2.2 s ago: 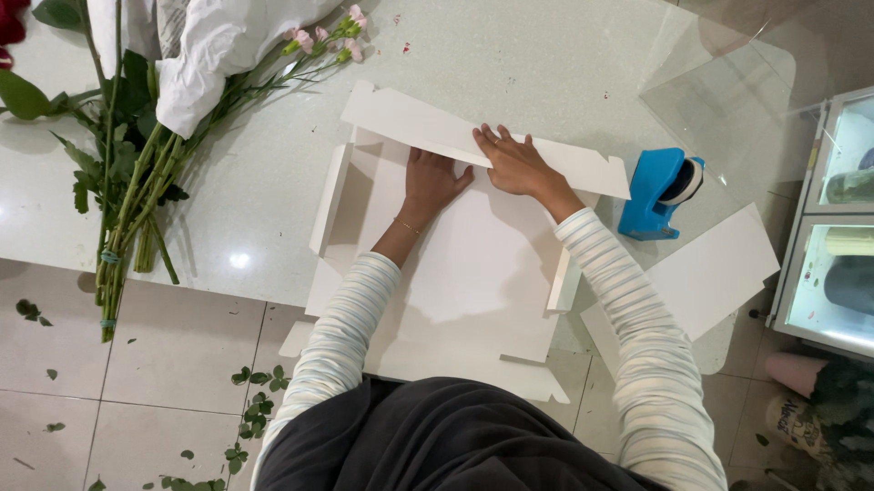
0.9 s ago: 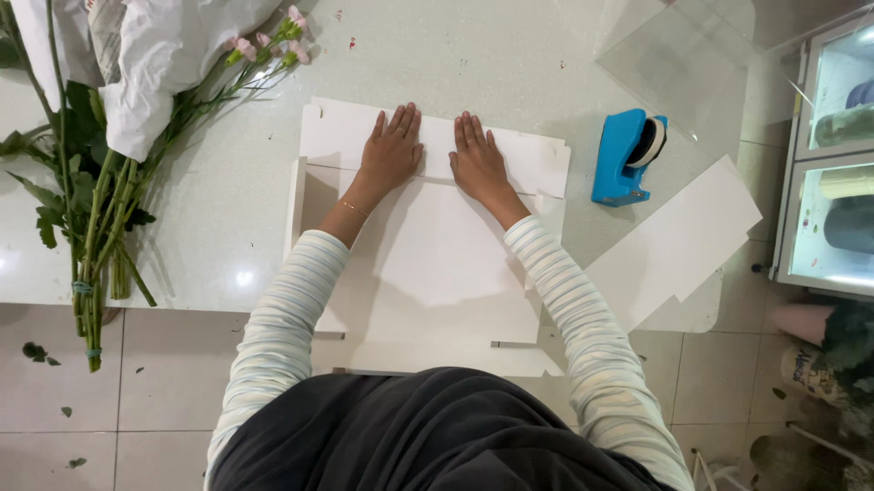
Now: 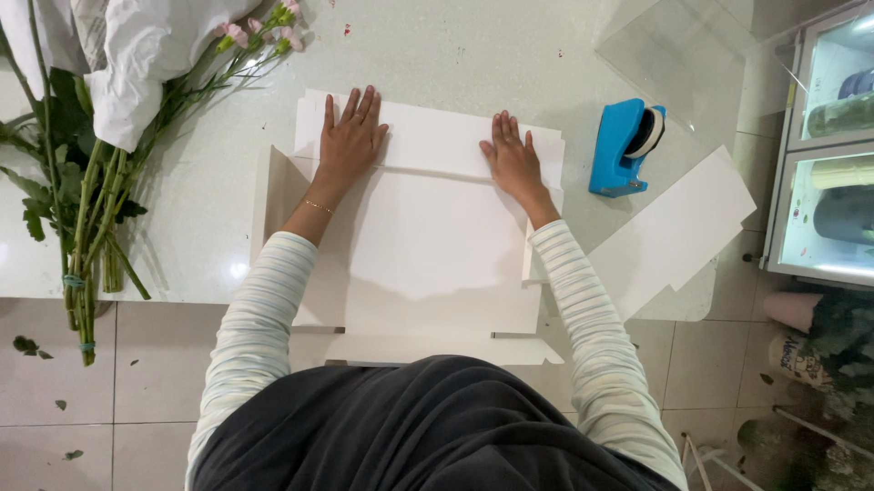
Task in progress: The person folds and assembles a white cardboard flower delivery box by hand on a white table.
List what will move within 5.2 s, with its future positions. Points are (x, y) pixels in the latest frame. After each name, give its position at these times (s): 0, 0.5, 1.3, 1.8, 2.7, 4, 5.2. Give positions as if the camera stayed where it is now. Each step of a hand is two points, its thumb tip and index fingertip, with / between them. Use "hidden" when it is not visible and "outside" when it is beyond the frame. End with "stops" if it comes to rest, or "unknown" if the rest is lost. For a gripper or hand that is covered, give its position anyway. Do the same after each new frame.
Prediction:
white cardboard box blank: (421, 235) (423, 239) (424, 246) (419, 252) (423, 250) (418, 274) (440, 266)
left hand: (384, 124)/(377, 97) (424, 156)/(418, 111) (441, 236)/(444, 205) (441, 238)/(443, 205) (417, 237)/(414, 215) (263, 201)/(252, 185) (404, 256)/(428, 247)
right hand: (481, 140)/(494, 118) (447, 138)/(452, 103) (438, 159)/(450, 123) (439, 173)/(448, 148) (434, 166)/(433, 170) (452, 263)/(445, 260) (593, 252)/(633, 223)

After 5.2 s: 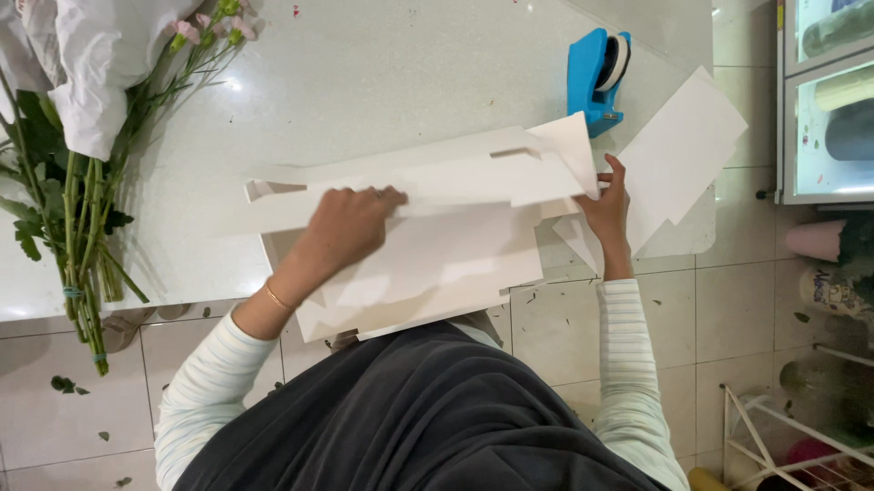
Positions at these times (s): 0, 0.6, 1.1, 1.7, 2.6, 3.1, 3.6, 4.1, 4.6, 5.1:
white cardboard box blank: (417, 225) (407, 229) (400, 232) (393, 238) (394, 237) (391, 237) (396, 234) stops
left hand: (372, 213)/(396, 203) (400, 261)/(417, 235) (267, 209)/(245, 215) (239, 191)/(239, 189) (274, 223)/(258, 224) (217, 226)/(174, 188) (361, 217)/(347, 184) (396, 258)/(392, 257) (398, 275)/(397, 265) (378, 203)/(358, 166)
right hand: (573, 193)/(608, 155) (440, 174)/(421, 151) (380, 197)/(368, 170) (370, 184)/(362, 168) (377, 209)/(358, 180) (374, 209)/(354, 187) (369, 207)/(352, 183) (371, 204)/(353, 180) (372, 217)/(353, 189) (378, 204)/(367, 168)

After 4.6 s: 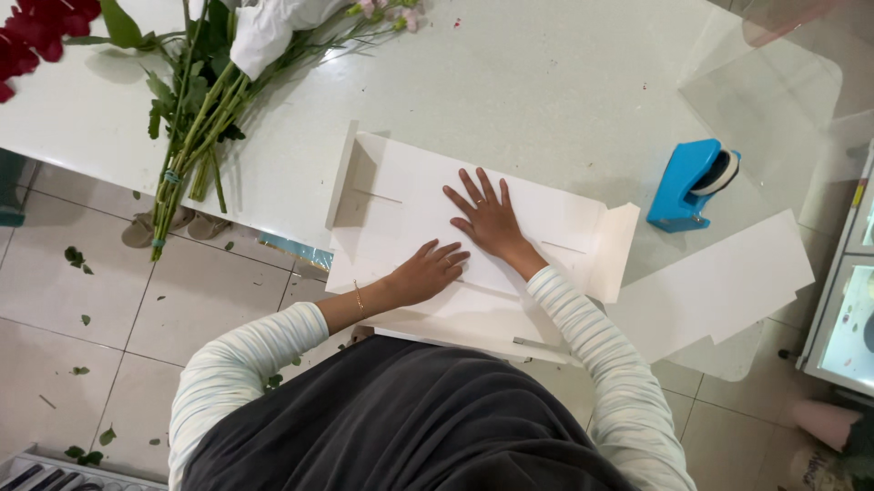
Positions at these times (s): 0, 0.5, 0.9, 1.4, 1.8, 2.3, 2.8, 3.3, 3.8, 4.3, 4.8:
white cardboard box blank: (471, 245) (470, 246) (469, 245) (467, 249) (470, 254) (483, 252) (492, 212) (478, 193) stops
left hand: (450, 282)/(454, 273) (464, 211)/(459, 172) (459, 202)/(462, 163) (429, 181)/(417, 143) (459, 294)/(485, 260) (487, 232)/(487, 227) (554, 260)/(577, 255) (552, 264)/(570, 243) (557, 263)/(566, 243) (558, 260)/(573, 245) (562, 244)/(576, 234)
right hand: (452, 221)/(445, 191) (460, 212)/(464, 177) (464, 210)/(467, 172) (532, 214)/(540, 191) (608, 261)/(640, 230) (650, 271)/(651, 259) (619, 275)/(632, 259) (573, 272)/(587, 253) (615, 249)/(611, 242) (583, 247)/(594, 236) (594, 227)/(600, 236)

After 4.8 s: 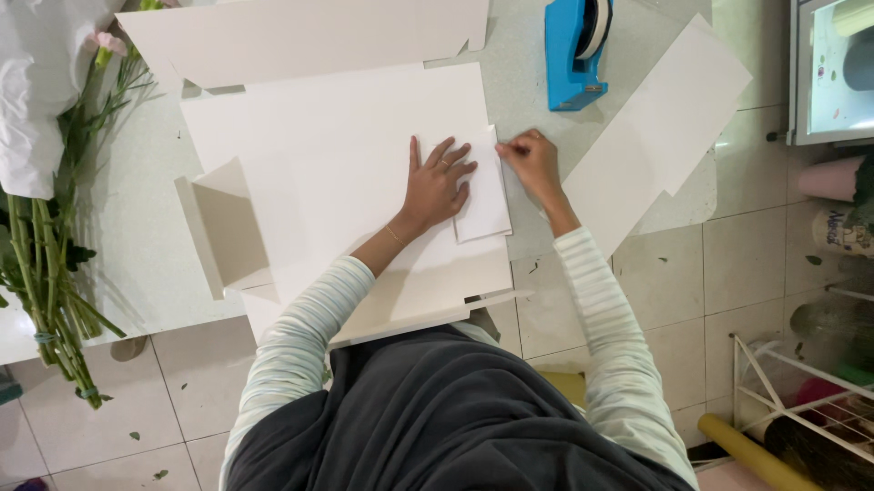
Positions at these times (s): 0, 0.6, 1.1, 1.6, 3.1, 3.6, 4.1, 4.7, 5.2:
white cardboard box blank: (352, 175) (351, 176) (349, 172) (350, 172) (341, 190) (331, 190) (334, 198) (341, 201) (329, 202)
left hand: (467, 186)/(476, 169) (488, 186)/(488, 151) (487, 180)/(495, 145) (483, 178)/(493, 142) (274, 157)/(334, 133) (324, 192)/(288, 146) (329, 166)/(325, 135) (309, 285)/(293, 266) (181, 299)/(189, 288)
right hand: (495, 148)/(506, 153) (490, 159)/(519, 149) (494, 179)/(525, 148) (499, 217)/(529, 163) (381, 272)/(388, 213) (387, 180)/(400, 137) (464, 164)/(457, 123) (337, 244)/(319, 212) (309, 271)/(289, 225)

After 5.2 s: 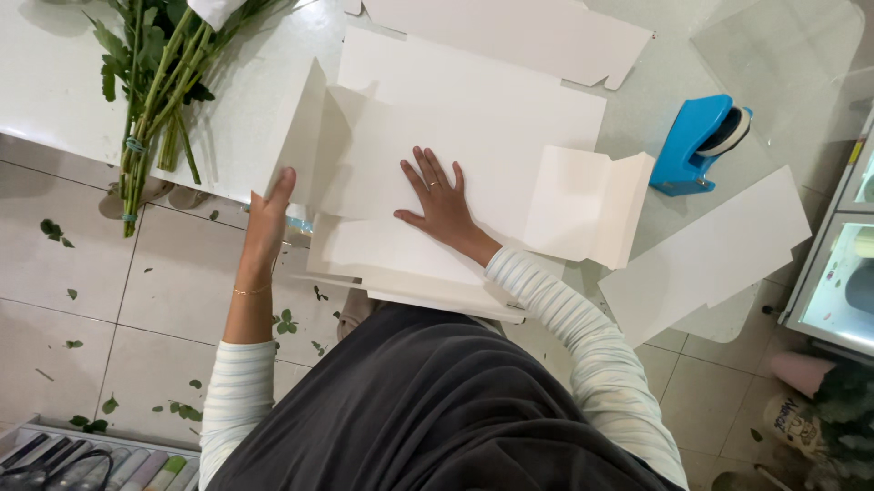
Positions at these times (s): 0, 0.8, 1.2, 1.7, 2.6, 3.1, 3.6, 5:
white cardboard box blank: (451, 161) (468, 168) (472, 160) (469, 156) (468, 163) (472, 160) (488, 149) (490, 140)
left hand: (289, 175)/(287, 171) (445, 202)/(427, 165) (446, 176)/(432, 126) (433, 189)/(412, 143) (386, 149)/(382, 129) (367, 162)/(360, 180) (350, 180)/(349, 197) (364, 197)/(356, 156)
right hand: (395, 212)/(402, 163) (529, 129)/(475, 133) (505, 147)/(495, 151) (488, 163)/(491, 155) (431, 138)/(445, 114) (375, 125)/(385, 126) (379, 106)/(384, 105) (511, 212)/(526, 170)

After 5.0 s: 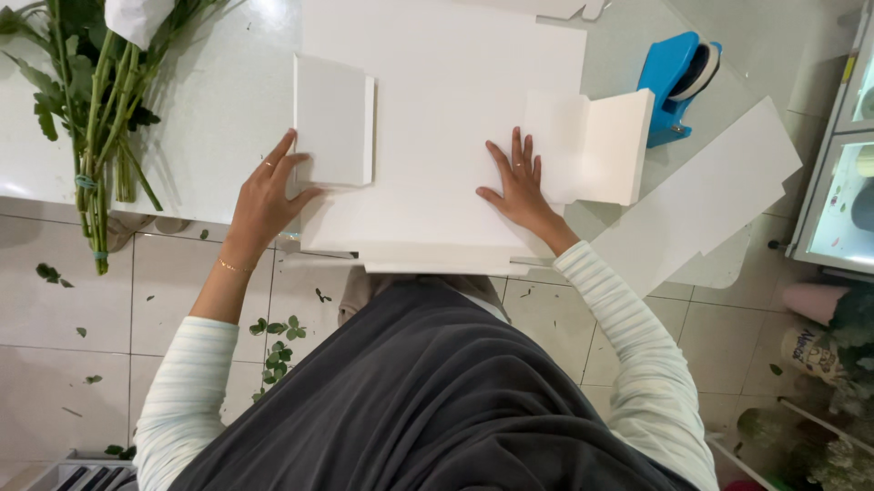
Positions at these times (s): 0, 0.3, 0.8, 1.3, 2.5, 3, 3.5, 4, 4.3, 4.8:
left hand: (324, 199)/(307, 159) (314, 178)/(296, 147) (384, 219)/(385, 198) (399, 199)/(395, 180) (423, 271)/(439, 269) (418, 304)/(427, 240) (418, 225)/(412, 195) (397, 203)/(407, 191) (365, 208)/(388, 185) (376, 203)/(388, 194)
right hand: (479, 191)/(488, 145) (486, 237)/(477, 184) (473, 214)/(471, 212) (538, 228)/(571, 211) (492, 288)/(487, 244) (488, 273)/(460, 242) (479, 207)/(466, 180) (460, 198)/(442, 190) (413, 209)/(394, 193) (407, 213)/(389, 198)

